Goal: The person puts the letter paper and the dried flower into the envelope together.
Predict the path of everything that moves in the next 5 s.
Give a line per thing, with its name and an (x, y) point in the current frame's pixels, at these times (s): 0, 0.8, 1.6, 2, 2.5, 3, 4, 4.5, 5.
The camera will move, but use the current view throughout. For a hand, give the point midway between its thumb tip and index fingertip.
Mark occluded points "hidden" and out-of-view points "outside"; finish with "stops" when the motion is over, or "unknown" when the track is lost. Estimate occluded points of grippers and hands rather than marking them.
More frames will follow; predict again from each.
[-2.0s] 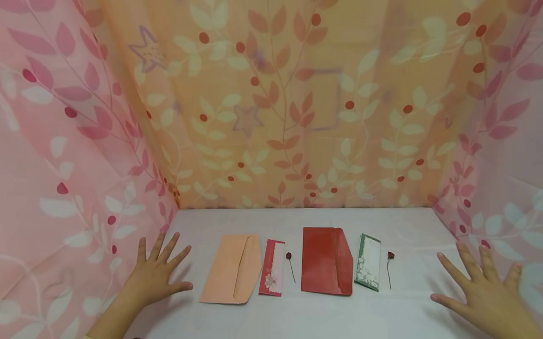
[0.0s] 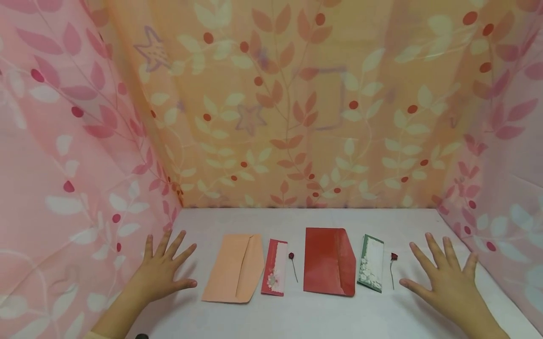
left hand: (193, 265) (202, 265) (216, 267) (223, 267) (233, 270) (235, 270) (240, 270) (241, 271) (242, 275)

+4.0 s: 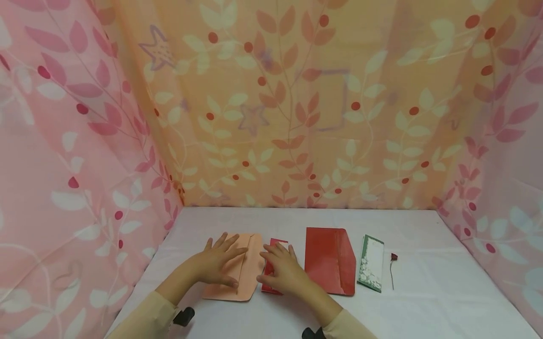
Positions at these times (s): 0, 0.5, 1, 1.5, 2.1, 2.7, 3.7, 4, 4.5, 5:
left hand: (241, 269) (242, 270) (243, 273) (244, 275) (241, 281) (235, 279) stops
right hand: (257, 267) (252, 271) (249, 276) (250, 277) (250, 278) (251, 277) (252, 278) (252, 274) (272, 268) (280, 275)

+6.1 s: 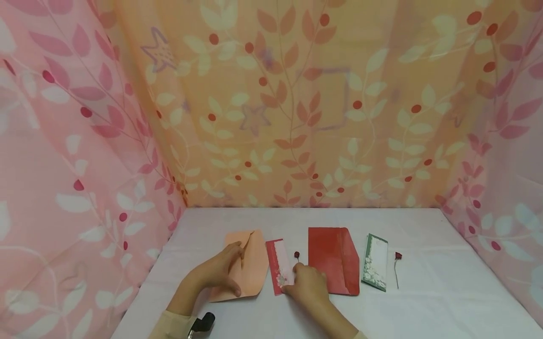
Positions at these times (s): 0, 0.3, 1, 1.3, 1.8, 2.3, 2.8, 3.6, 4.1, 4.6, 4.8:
red-bordered folded letter paper: (280, 266) (282, 265) (275, 266) (277, 266) (284, 256) (280, 262) (272, 264) (265, 255) (261, 256) (255, 258) (254, 259)
right hand: (286, 285) (286, 286) (287, 283) (290, 280) (299, 269) (291, 274) (281, 274) (273, 267) (267, 269) (265, 273) (266, 267)

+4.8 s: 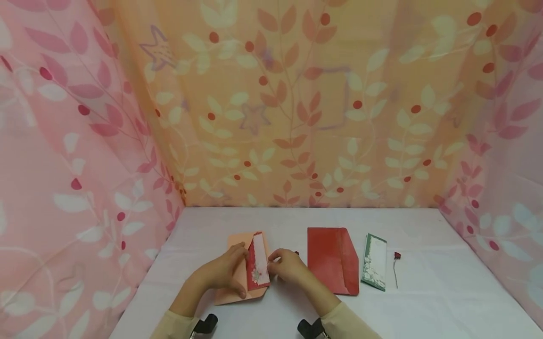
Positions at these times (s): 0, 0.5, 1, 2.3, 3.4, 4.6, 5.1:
right hand: (266, 267) (263, 258) (260, 259) (249, 265) (243, 267) (267, 270) (277, 269)

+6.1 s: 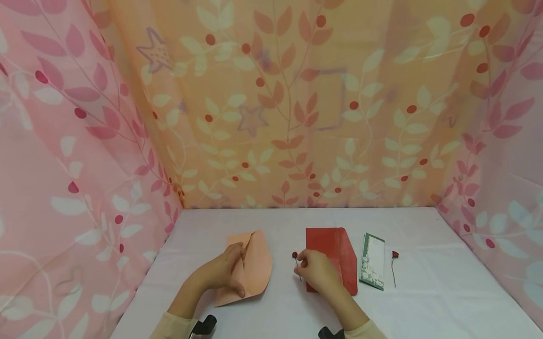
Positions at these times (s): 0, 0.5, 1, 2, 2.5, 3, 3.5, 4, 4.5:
dried red flower: (297, 264) (296, 264) (295, 264) (289, 256) (277, 254) (264, 254) (255, 254) (245, 257) hidden
right hand: (295, 267) (296, 272) (297, 271) (291, 263) (279, 262) (267, 262) (257, 263) (248, 263) (245, 267)

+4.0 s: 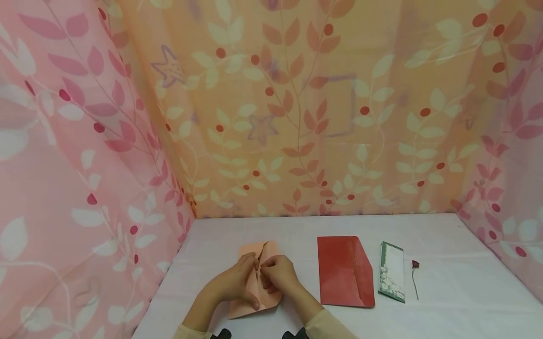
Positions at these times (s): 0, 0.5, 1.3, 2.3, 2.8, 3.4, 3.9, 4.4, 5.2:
left hand: (256, 291) (256, 288) (257, 286) (257, 285) (257, 286) (258, 289) (259, 290) (262, 291) (262, 278)
right hand: (260, 272) (258, 277) (255, 277) (253, 279) (253, 271) (268, 270) (276, 271) (282, 275) (301, 279)

